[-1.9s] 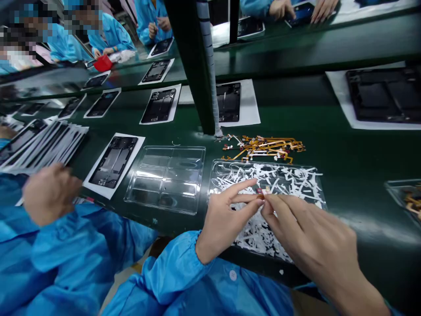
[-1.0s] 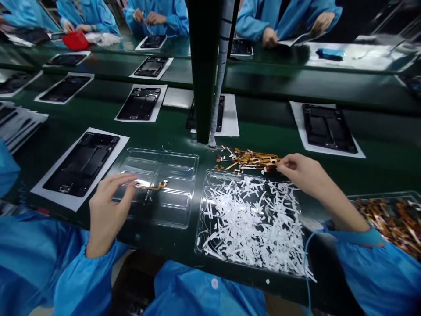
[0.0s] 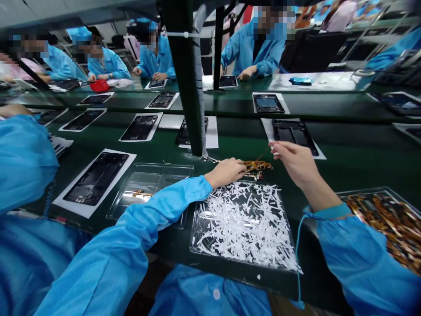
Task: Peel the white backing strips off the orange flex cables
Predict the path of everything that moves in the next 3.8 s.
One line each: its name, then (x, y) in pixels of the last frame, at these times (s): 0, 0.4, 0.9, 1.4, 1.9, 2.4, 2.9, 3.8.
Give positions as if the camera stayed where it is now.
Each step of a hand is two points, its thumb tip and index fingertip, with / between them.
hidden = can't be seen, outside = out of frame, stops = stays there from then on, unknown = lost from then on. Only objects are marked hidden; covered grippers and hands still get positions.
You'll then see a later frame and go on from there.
orange flex cable: (263, 154) (256, 166) (249, 210) (250, 209) (246, 212) (251, 213) (254, 212) (246, 211)
left hand: (245, 172)/(244, 173) (257, 168)/(257, 163) (248, 207)/(248, 205) (247, 208)/(249, 206) (241, 209)/(245, 207) (244, 212)/(249, 206) (251, 216)/(252, 211) (241, 210)/(244, 212)
right hand: (273, 145)/(268, 145) (259, 171)/(254, 162) (254, 213)/(252, 213) (255, 218)/(248, 211) (251, 218)/(244, 213) (258, 218)/(256, 219) (257, 218)/(252, 215) (253, 219)/(249, 220)

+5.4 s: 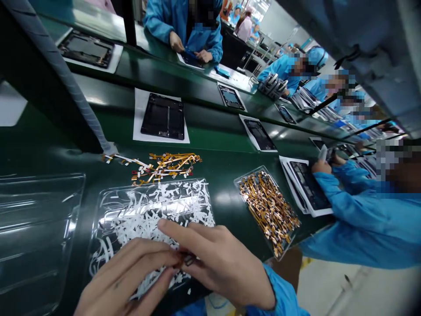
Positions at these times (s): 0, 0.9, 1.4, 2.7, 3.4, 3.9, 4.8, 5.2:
orange flex cable: (184, 259) (164, 253) (169, 243) (171, 226) (118, 245) outside stops
left hand: (169, 266)/(176, 256) (164, 261)/(163, 256) (164, 245)/(162, 249) (166, 237)/(170, 244) (71, 261)/(81, 267) outside (127, 245)/(136, 241) (123, 256)/(134, 251)
right hand: (176, 264)/(158, 225) (174, 258)/(171, 257) (177, 240)/(177, 247) (175, 244)/(172, 237) (186, 242)/(200, 248) (182, 174)/(184, 168) (162, 164)/(156, 152) (166, 163)/(161, 159)

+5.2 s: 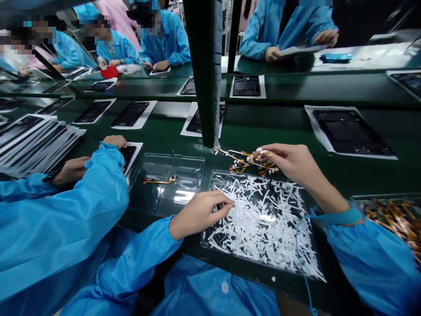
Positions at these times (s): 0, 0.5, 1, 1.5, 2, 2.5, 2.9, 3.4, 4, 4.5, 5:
orange flex cable: (262, 157) (289, 154) (275, 224) (270, 209) (252, 200) (259, 215) (269, 218) (263, 214) (260, 215) (263, 221) (267, 216)
left hand: (230, 207)/(235, 209) (240, 213)/(244, 217) (263, 200)/(262, 192) (269, 209)/(262, 193) (237, 187)/(232, 184) (245, 200)/(242, 196) (243, 205)/(247, 205) (260, 213)/(265, 207) (254, 212)/(257, 212) (259, 206)/(265, 204) (255, 215)/(265, 210)
right hand: (264, 154)/(256, 152) (291, 140)/(282, 139) (262, 206)/(263, 206) (267, 211)/(266, 210) (268, 219)/(258, 208) (282, 231)/(263, 218) (274, 220)/(267, 217) (272, 218)/(267, 220) (266, 223)/(261, 224) (267, 218)/(263, 217) (273, 213)/(266, 213)

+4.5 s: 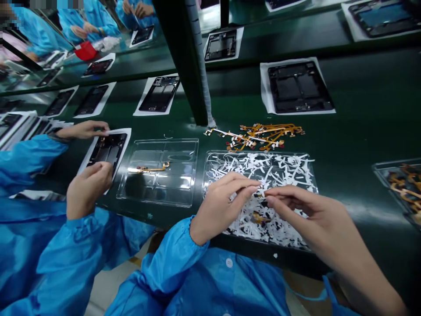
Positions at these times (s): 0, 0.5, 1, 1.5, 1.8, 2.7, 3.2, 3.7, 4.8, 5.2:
orange flex cable: (261, 204) (265, 199) (262, 201) (268, 198) (265, 197) (252, 186) (262, 201) (277, 206) (262, 190) (263, 187)
left hand: (256, 188)/(264, 185) (251, 199)/(263, 194) (252, 197)/(259, 195) (260, 197)/(264, 193) (256, 196)/(259, 195) (241, 178)/(245, 173) (252, 196)/(257, 196) (265, 205)/(271, 198) (263, 199)/(259, 197) (256, 189)/(252, 191)
right hand: (266, 200)/(263, 198) (273, 195)/(266, 194) (266, 202)/(255, 198) (272, 199)/(266, 199) (267, 200)/(262, 200) (265, 208)/(262, 206) (267, 210)/(261, 209) (283, 216)/(277, 177) (269, 200)/(270, 205) (273, 202)/(273, 198)

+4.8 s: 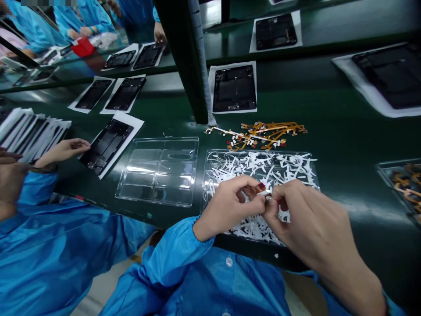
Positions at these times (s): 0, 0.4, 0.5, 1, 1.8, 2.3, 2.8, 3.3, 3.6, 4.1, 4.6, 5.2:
orange flex cable: (264, 190) (265, 187) (265, 188) (266, 182) (262, 183) (165, 169) (162, 170) (156, 169) stops
orange flex cable: hidden hidden hidden hidden hidden hidden (263, 124) (277, 123) (280, 141) (261, 192) (275, 187) (258, 180)
left hand: (265, 199)/(261, 198) (258, 190)/(254, 191) (260, 192)/(255, 193) (260, 185)/(264, 188) (259, 191)/(266, 195) (143, 167)/(146, 167) (153, 169)/(158, 165) (200, 181)/(209, 180) (229, 185)/(237, 187) (259, 176)/(267, 188) (269, 194)/(276, 197) (255, 181)/(254, 175)
right hand: (271, 201)/(273, 206) (276, 203)/(276, 199) (274, 201)/(273, 195) (288, 202)/(276, 192) (266, 191)/(267, 187) (275, 156)/(280, 157) (266, 131)/(266, 126) (282, 125)/(276, 123) (290, 156)/(279, 158) (273, 206)/(261, 203) (280, 186)/(273, 191) (263, 187)/(261, 185)

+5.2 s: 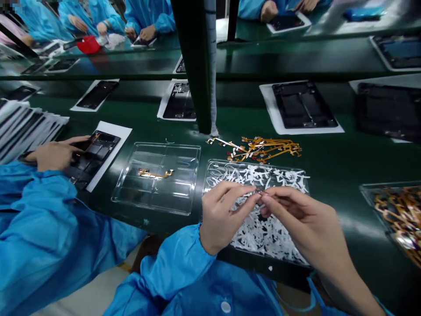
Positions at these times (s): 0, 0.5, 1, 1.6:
orange flex cable: (260, 195) (256, 199) (256, 205) (259, 197)
left hand: (257, 196)/(256, 190) (245, 192)/(249, 192) (249, 192)/(259, 189) (253, 198)/(255, 195)

